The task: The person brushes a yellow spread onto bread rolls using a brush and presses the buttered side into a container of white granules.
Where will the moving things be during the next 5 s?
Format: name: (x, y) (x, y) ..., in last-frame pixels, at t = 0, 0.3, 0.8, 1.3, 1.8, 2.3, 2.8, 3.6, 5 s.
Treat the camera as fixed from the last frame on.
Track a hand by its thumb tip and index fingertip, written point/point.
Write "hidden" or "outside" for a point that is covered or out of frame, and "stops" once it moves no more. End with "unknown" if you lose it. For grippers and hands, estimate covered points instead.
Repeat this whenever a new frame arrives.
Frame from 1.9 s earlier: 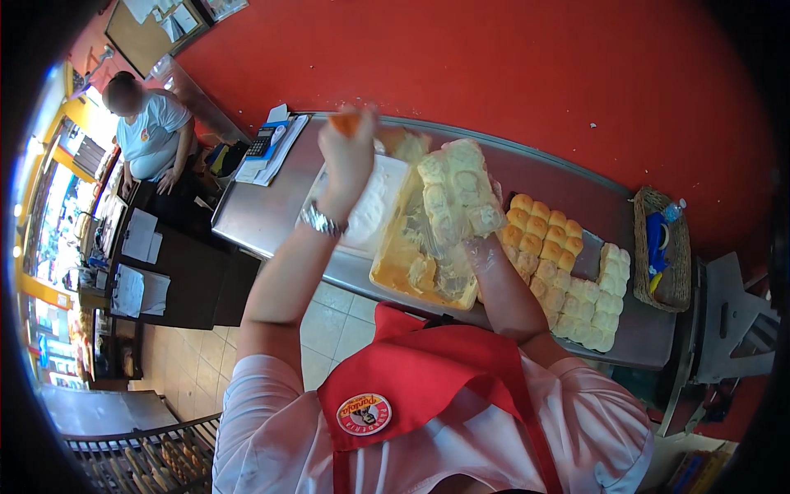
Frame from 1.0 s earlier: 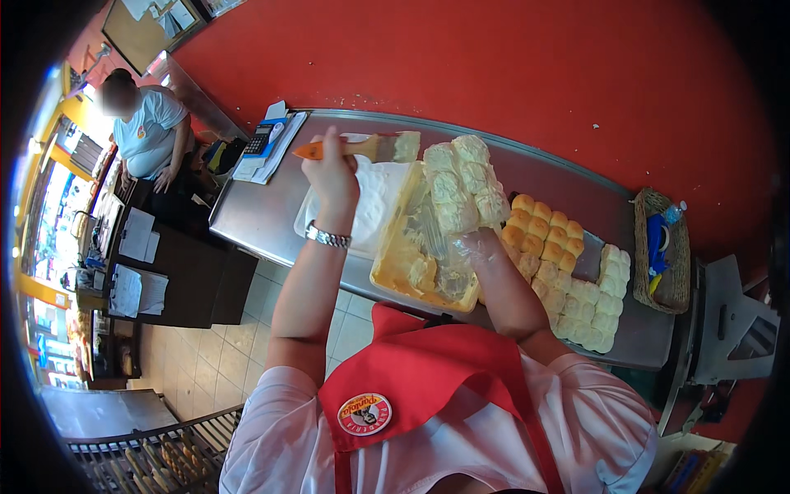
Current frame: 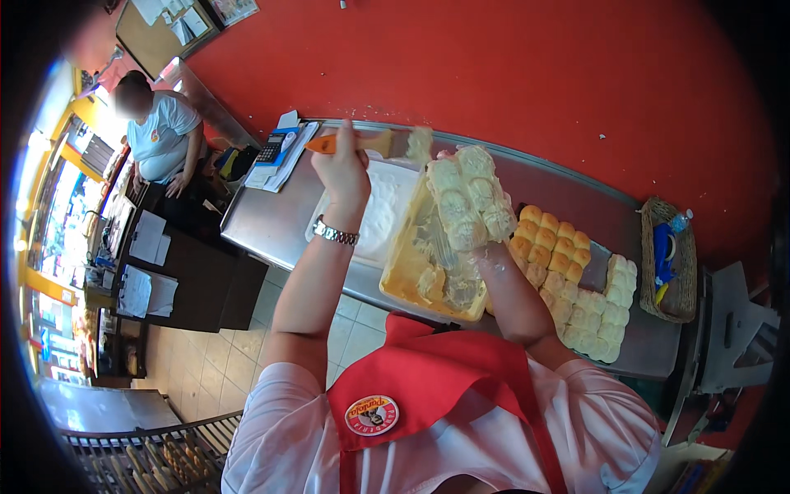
orange-handled pastry brush: (368, 143) (462, 300) (476, 290) (410, 232) (252, 158) (227, 209) (221, 219) (218, 233) (192, 230)
slab of six bread rolls, pale with spread: (470, 198) (469, 201) (459, 198) (422, 186) (357, 169) (354, 223) (373, 202) (371, 216) (387, 206)
left hand: (360, 130)/(366, 146) (468, 283)/(466, 284) (473, 269)/(473, 267) (404, 220)/(404, 223) (242, 139)/(246, 149) (216, 195)/(219, 205) (210, 207)/(213, 215) (207, 221)/(210, 227) (181, 223)/(185, 231)
right hand: (499, 173)/(472, 158) (505, 173)/(481, 165) (491, 177)/(464, 158) (439, 162)/(417, 147) (371, 148)/(357, 140) (345, 224)/(348, 198) (382, 185)/(388, 180) (385, 199)/(379, 202) (406, 189)/(397, 190)

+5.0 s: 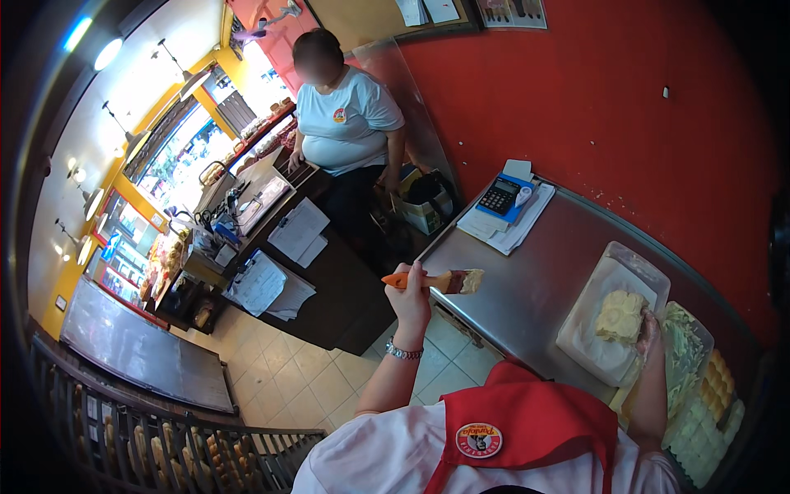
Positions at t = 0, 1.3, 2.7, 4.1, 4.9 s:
orange-handled pastry brush: (433, 282) (261, 316) (568, 419) outside (610, 454)
slab of six bread rolls, pale with spread: (620, 316) (606, 308) (738, 405) (734, 416) (734, 416)
left hand: (416, 264)/(420, 278) (233, 325)/(224, 323) (551, 417)/(571, 416) outside (610, 447)/(608, 444)
right hand: (645, 307)/(633, 302) (630, 298)/(619, 297) (735, 411)/(737, 401) (734, 363)/(733, 366) unknown

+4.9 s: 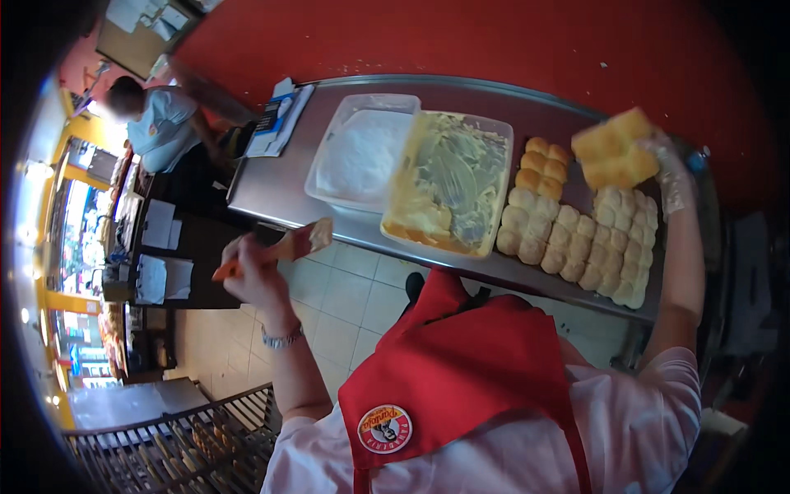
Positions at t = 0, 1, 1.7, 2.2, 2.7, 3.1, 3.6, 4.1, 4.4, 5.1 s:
orange-handled pastry brush: (276, 251) (416, 162) (444, 124) (441, 119) (424, 97) (461, 133) (432, 184) (437, 202) (420, 158) (458, 102)
slab of six golden bread rolls: (615, 151) (546, 181) (495, 152) (505, 148) (501, 152) (507, 156) (547, 151) (543, 166) (532, 167) (496, 161)
left hand: (248, 239)/(253, 238) (411, 135)/(409, 146) (444, 130)/(442, 133) (433, 125)/(427, 131) (428, 95)/(429, 98) (456, 123)/(452, 131) (447, 178)/(436, 180) (449, 186)/(442, 191) (419, 133)/(418, 142) (467, 105)/(467, 110)
right hand: (644, 138)/(637, 127) (553, 166)/(546, 163) (515, 123)/(474, 117) (536, 134)/(492, 117) (509, 127)/(490, 119) (530, 130)/(500, 118) (560, 134)/(550, 131) (582, 152)/(550, 134) (560, 149)/(524, 139) (516, 136)/(489, 125)

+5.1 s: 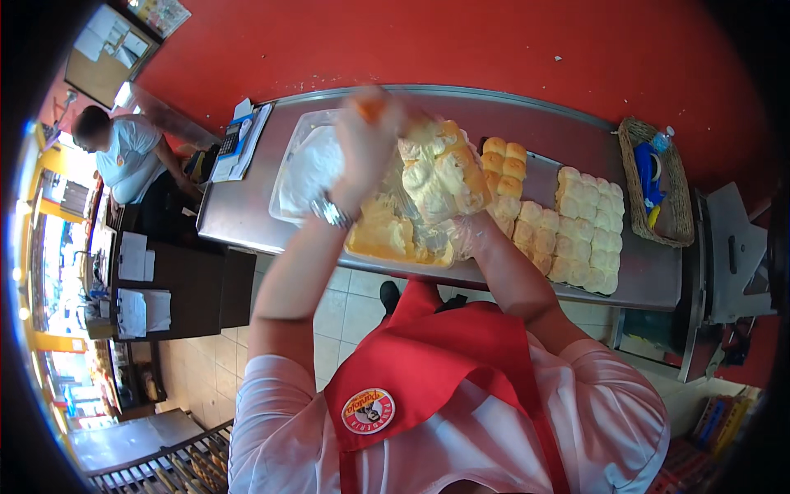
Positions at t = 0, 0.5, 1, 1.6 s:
orange-handled pastry brush: (397, 119) (386, 105) (365, 111) (343, 145)
left hand: (406, 120)/(407, 125) (393, 92)/(396, 100) (368, 93)/(368, 104) (314, 137)/(325, 151)

